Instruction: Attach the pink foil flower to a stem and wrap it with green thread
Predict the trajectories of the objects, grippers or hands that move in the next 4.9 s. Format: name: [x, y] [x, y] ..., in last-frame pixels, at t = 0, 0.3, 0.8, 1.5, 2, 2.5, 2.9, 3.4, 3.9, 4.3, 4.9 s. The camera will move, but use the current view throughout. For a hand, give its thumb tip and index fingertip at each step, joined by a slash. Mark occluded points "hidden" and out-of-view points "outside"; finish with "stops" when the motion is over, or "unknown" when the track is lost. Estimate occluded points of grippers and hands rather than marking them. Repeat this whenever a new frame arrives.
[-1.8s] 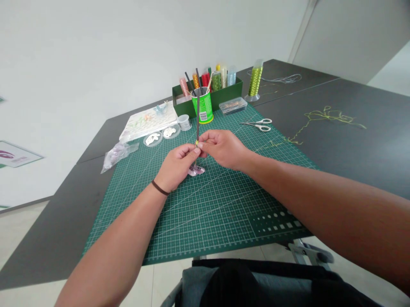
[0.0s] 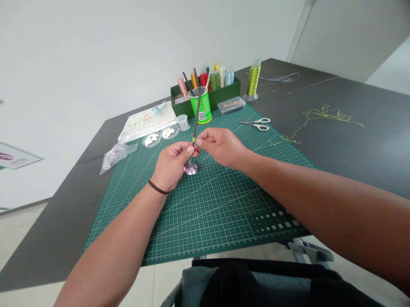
right hand: [196, 143]/[196, 147] [196, 142]/[197, 147] [197, 144]/[197, 148] [193, 146]/[195, 148] [193, 146]/[195, 147] [190, 150]/[195, 153] [194, 145]/[196, 147] stops

